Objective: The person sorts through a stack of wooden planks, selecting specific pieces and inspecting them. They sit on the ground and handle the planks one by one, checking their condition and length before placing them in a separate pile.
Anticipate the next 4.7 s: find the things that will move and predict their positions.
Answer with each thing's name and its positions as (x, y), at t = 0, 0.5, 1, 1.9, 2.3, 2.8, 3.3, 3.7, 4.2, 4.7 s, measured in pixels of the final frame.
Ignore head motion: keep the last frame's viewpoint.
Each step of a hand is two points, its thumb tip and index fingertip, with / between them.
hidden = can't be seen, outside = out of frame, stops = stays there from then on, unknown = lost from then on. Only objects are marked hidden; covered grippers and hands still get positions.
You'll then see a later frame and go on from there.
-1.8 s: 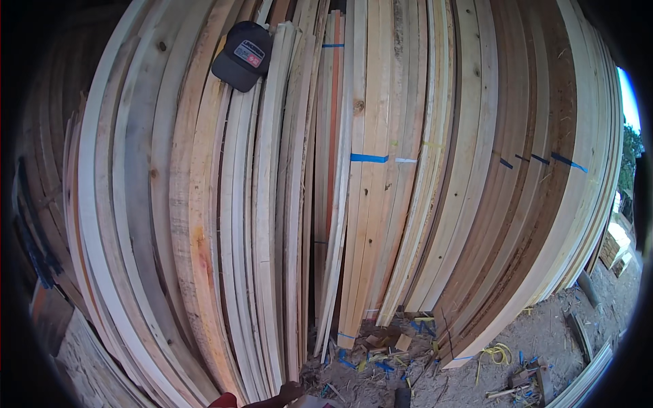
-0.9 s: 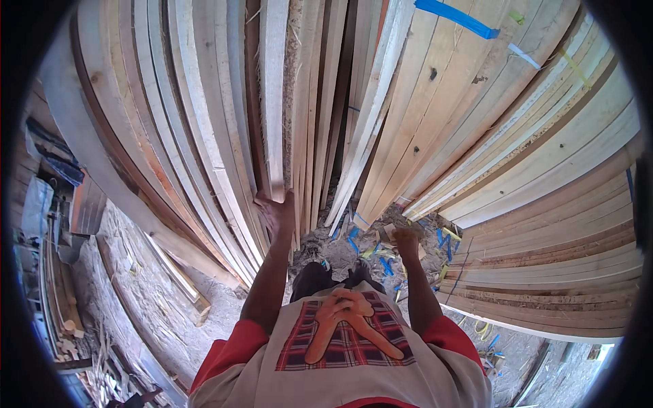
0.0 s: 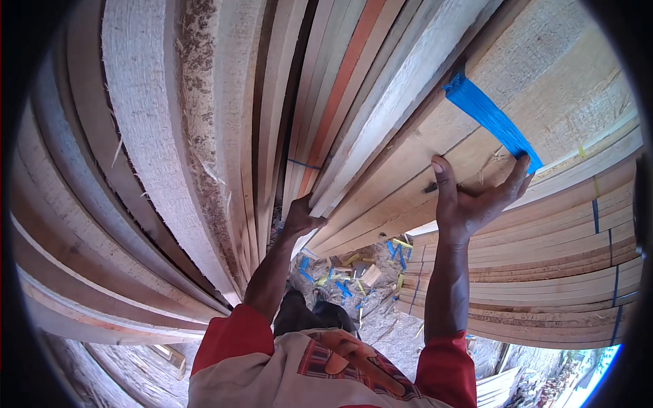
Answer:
left hand: (326, 221)/(324, 196) (361, 162)/(344, 142) (306, 275)/(298, 259) (286, 282)/(250, 256) (309, 242)/(264, 201) (387, 55)/(333, 6) (472, 4)/outside outside outside (425, 53)/(397, 6)
right hand: (432, 161)/(527, 157) (429, 161)/(527, 149) (436, 153)/(520, 146) (231, 228)/(311, 98) (308, 100)/(348, 65) (476, 120)/(535, 110) (469, 137)/(517, 121) (474, 130)/(515, 116) (477, 136)/(517, 123) (486, 135)/(525, 125)

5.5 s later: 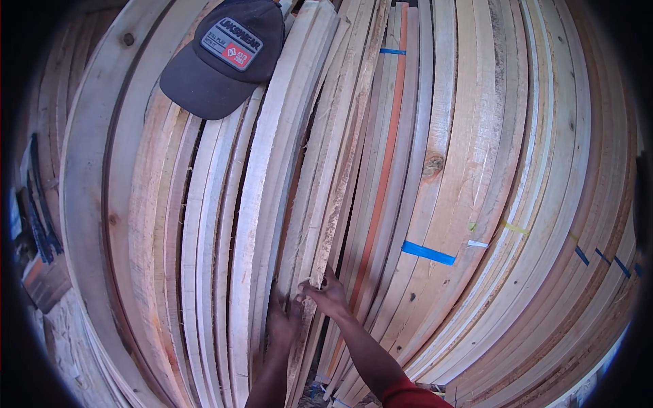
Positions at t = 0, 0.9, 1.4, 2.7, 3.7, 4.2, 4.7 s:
bunch of rough bark-edged planks: (326, 173) (341, 183) (337, 194) (384, 163) hidden hidden (407, 163)
bunch of pink and white slats: hidden hidden hidden (334, 156) (390, 135) (399, 134) (400, 158)
bunch of short whitish planks: (258, 194) (258, 194) (258, 194) (258, 194) (325, 190) (310, 162) (264, 161)
narrow cream plank: hidden hidden hidden hidden hidden (343, 161) (319, 179)
left hand: (299, 298)/(274, 284) (318, 308)/(302, 297) (300, 302)/(302, 291) (313, 303)/(287, 281) (382, 280)/(357, 241) (356, 274)/(316, 239) (294, 298)/(290, 284)
right hand: (304, 284)/(315, 265) (310, 292)/(320, 281) (301, 294)/(311, 281) (360, 252)/(389, 242) (372, 233)/(407, 204) (374, 226)/(408, 200) (366, 235)/(399, 208)

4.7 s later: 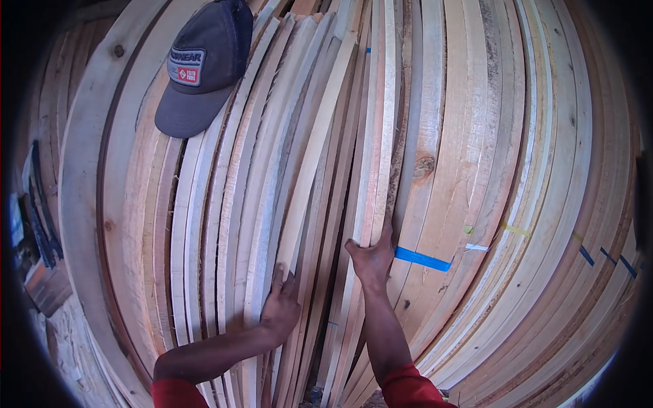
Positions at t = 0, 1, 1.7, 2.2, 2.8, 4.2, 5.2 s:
bunch of pink and white slats: (377, 158) (343, 165) stops
narrow cream plank: (304, 184) (279, 181) (296, 169) (293, 168) (294, 160) (284, 194) (300, 162)
thin splintery slat: hidden (325, 194) (348, 192) (363, 181) (361, 185) (363, 184) (396, 165)
thin tan slat: hidden hidden hidden (344, 177) (348, 177) (343, 195) (350, 161)
left hand: (281, 305)/(277, 291) (249, 332)/(249, 320) (255, 332)/(259, 321) (253, 333)/(260, 321) (251, 336)/(259, 322) (253, 328)/(256, 319) (254, 330)/(262, 320)
right hand: (353, 240)/(387, 211) (302, 267)/(318, 256) (322, 266)/(330, 269) (342, 242)/(355, 227) (318, 258)/(327, 252) (345, 244)/(350, 233) (347, 188)/(358, 196)

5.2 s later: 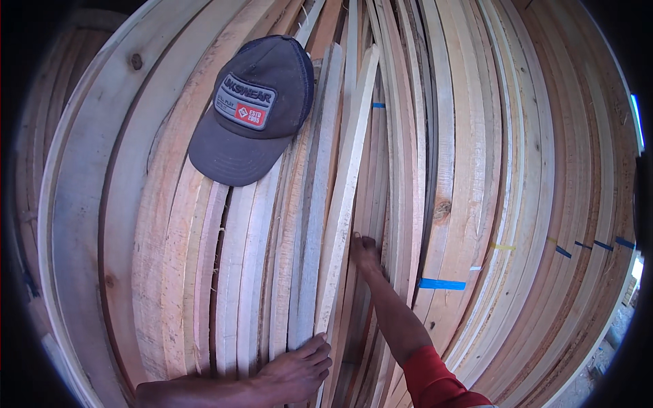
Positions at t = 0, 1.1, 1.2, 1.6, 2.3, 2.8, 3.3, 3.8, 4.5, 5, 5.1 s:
bunch of pink and white slats: (410, 204) (410, 204) (410, 204) (410, 204) (410, 204) (370, 330) (363, 319) (400, 212) stops
narrow cream plank: (340, 214) (338, 210) (337, 210) (337, 213) (330, 279) (288, 306) (291, 311) (338, 269) (347, 213) (348, 207) (348, 206)
thin tan slat: (355, 209) (374, 202) (373, 202) (357, 203) (339, 333) (339, 333) (339, 333) (339, 333) (358, 220) stops
left hand: (313, 378)/(316, 367) (311, 377)/(314, 369) (312, 377)/(312, 371) (315, 378)/(313, 372) (297, 379)/(293, 370) (297, 379)/(304, 368) (300, 377)/(303, 368) (311, 376)/(309, 365) stops
right hand: (356, 234)/(362, 241) (373, 240)/(354, 255) (366, 240)/(352, 253) (349, 239)/(348, 249) (365, 361)/(388, 347) (361, 361)/(382, 353) (347, 323)/(370, 313) (367, 404)/(378, 396) (333, 299)/(359, 276) (347, 269)/(360, 250) (349, 272)/(360, 251)

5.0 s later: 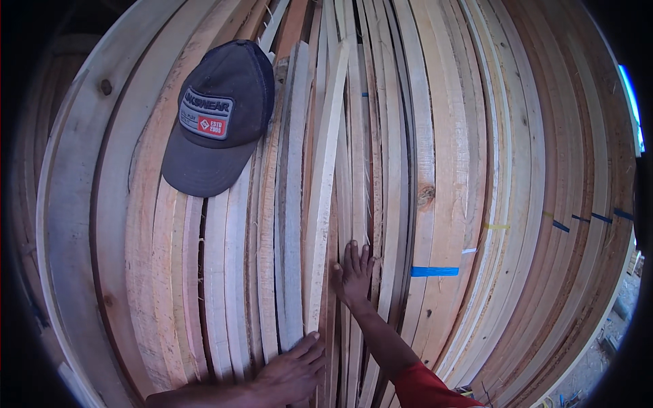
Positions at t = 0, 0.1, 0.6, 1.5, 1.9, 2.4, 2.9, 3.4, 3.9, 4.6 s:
narrow cream plank: (319, 204) (318, 203) (341, 205) (409, 182) (409, 182) hidden hidden hidden hidden hidden
left hand: (313, 374)/(313, 364) (310, 375)/(309, 366) (315, 373)/(306, 361) (353, 356)/(343, 333) (416, 280)/(380, 259) unknown
right hand: (339, 263)/(350, 242) (342, 265)/(350, 243) (431, 310)/(431, 307) (501, 225)/(492, 222) (496, 226)/(488, 222) (518, 217)/(501, 215) (494, 202)/(483, 202) (495, 211)/(482, 215) (465, 407)/outside outside

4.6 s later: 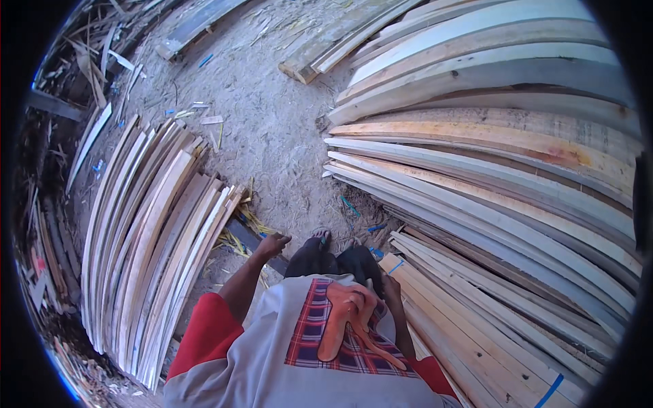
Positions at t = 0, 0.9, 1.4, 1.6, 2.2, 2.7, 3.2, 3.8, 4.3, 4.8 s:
long light wooden strip: (194, 280) (194, 280) (194, 280) (194, 280) (194, 280) (194, 280) (194, 280) (203, 271) (195, 280) (207, 278)
left hand: (289, 238)/(285, 244) (297, 236)/(303, 245) (286, 223)/(291, 223) (301, 210)/(303, 209) (318, 188)/(321, 186) (319, 193)/(318, 207) (295, 240)/(302, 255) (294, 263)/(297, 273) (255, 256)/(258, 258) (258, 240)/(260, 240)
right hand: (382, 274)/(382, 273) (326, 175)/(331, 172) (270, 162)/(272, 151) (265, 141)/(269, 137) (278, 133)/(280, 130) (301, 166)/(294, 177) (266, 213)/(252, 213) (240, 195)/(240, 190) (223, 211)/(231, 208) (241, 209)/(243, 205)

